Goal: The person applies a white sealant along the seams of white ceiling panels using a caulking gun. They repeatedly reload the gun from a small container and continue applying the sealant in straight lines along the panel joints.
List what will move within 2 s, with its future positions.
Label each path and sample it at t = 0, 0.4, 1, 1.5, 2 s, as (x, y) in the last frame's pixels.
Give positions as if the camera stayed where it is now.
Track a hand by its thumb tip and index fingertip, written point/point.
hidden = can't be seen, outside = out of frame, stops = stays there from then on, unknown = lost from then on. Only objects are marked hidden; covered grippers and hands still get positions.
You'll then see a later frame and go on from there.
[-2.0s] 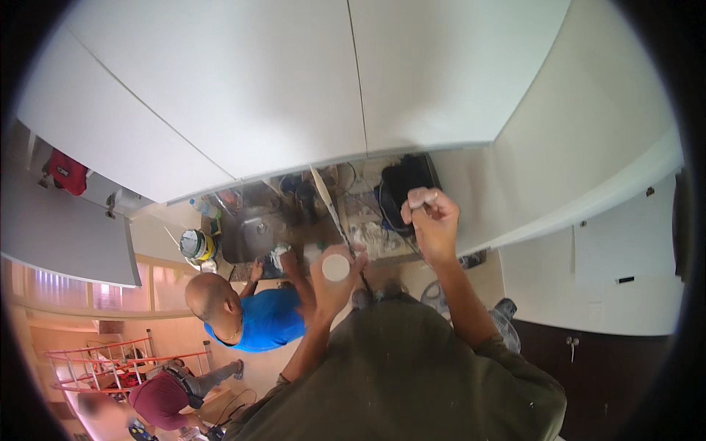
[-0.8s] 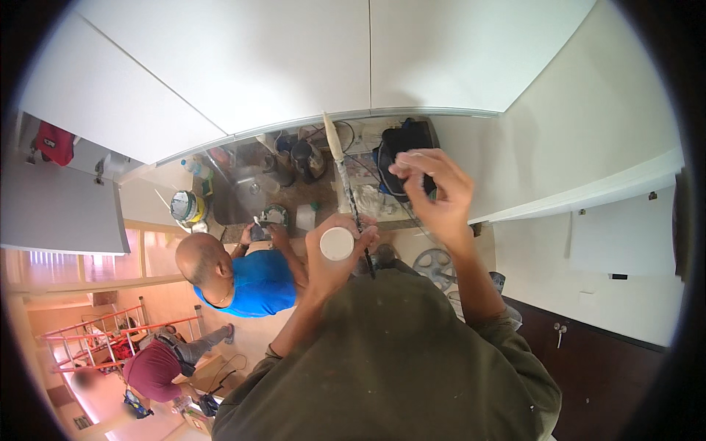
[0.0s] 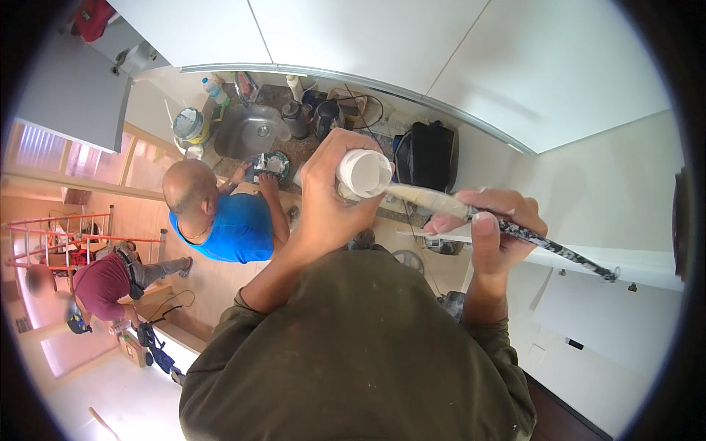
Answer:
small white plastic jar: (363, 173) (369, 180) (372, 192) (372, 199) (373, 199)
thin paintbrush with paint-speckled black handle: (499, 223) (495, 229) (499, 255) (498, 264) (504, 246)
left hand: (381, 172)/(373, 156) (389, 183)/(386, 154) (394, 189)/(387, 164) stops
right hand: (475, 208)/(463, 199) (440, 191)/(443, 189) (433, 206)/(441, 206) (431, 218)/(440, 217) (436, 210)/(438, 212)

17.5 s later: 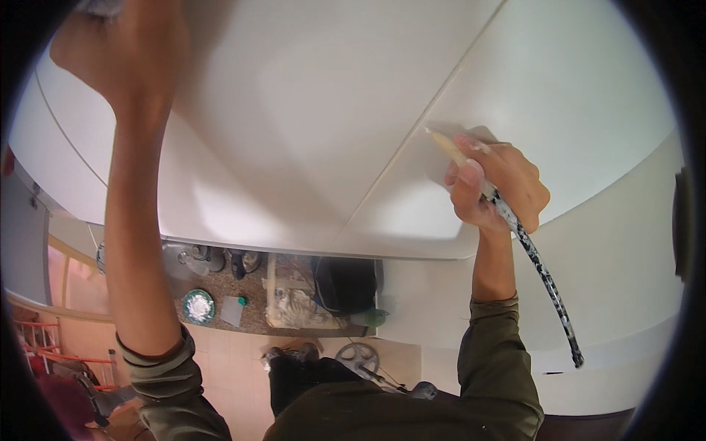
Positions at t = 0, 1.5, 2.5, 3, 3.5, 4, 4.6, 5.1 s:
small white plastic jar: hidden outside hidden (116, 12) hidden hidden hidden hidden
thin paintbrush with paint-speckled black handle: (509, 218) (471, 202) (443, 164) (442, 170) (441, 174) (438, 175) (437, 184) (438, 176)
right hand: (460, 153)/(463, 142) (460, 137)/(483, 131) (455, 105)/(468, 95) (447, 110)/(449, 105) (444, 110)/(446, 104) (453, 112)/(458, 106) (446, 122)/(450, 114) (448, 113)/(453, 105)

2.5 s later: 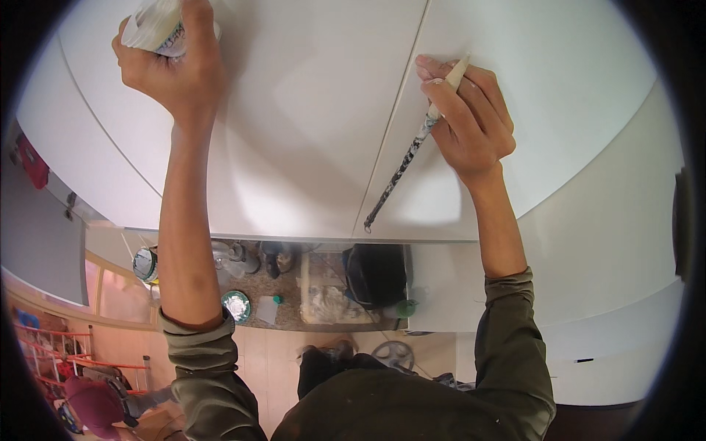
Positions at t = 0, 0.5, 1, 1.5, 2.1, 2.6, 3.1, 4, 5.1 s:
small white plastic jar: (160, 29) (170, 49) hidden hidden hidden hidden hidden (166, 29) (283, 339)
thin paintbrush with paint-speckled black handle: (420, 137) (423, 142) (424, 146) (422, 147) (422, 155) (422, 148) (417, 157) hidden (383, 351)
left hand: outside/(194, 10) outside/(190, 1) outside/(194, 2) outside outside outside outside (198, 3)/(176, 12) (300, 342)/(293, 337)
right hand: (426, 91)/(426, 81) (423, 96)/(416, 92) (421, 97)/(414, 91) (428, 97)/(423, 91) (425, 106)/(420, 98) (424, 99)/(420, 91) (417, 114)/(409, 108) (407, 261)/(416, 266) (360, 326)/(356, 331)

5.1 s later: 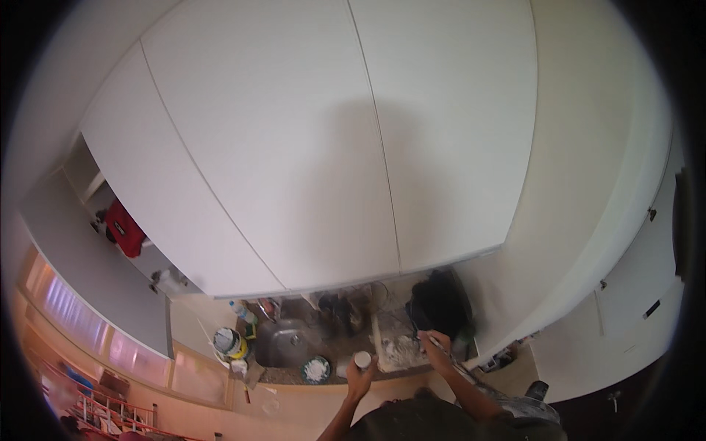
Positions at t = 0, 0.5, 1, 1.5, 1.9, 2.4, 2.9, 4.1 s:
small white plastic jar: (362, 359) (361, 353) (364, 343) (367, 340) (373, 338) (374, 337) (372, 333) (406, 399)
thin paintbrush with paint-speckled black handle: (447, 353) (445, 337) (431, 325) (428, 319) (432, 317) (434, 314) (435, 279) (423, 182)
left hand: (376, 359)/(370, 358) (374, 351)/(365, 346) (383, 342)/(364, 327) (386, 339)/(365, 322) (391, 336)/(371, 320) (393, 336)/(375, 319) (388, 330)/(372, 319) (416, 394)/(404, 390)
right hand: (423, 334)/(421, 341) (408, 329)/(406, 323) (397, 339)/(395, 327) (385, 336)/(380, 326) (391, 332)/(385, 324) (392, 331)/(387, 324) (420, 294)/(416, 297) (403, 175)/(406, 162)

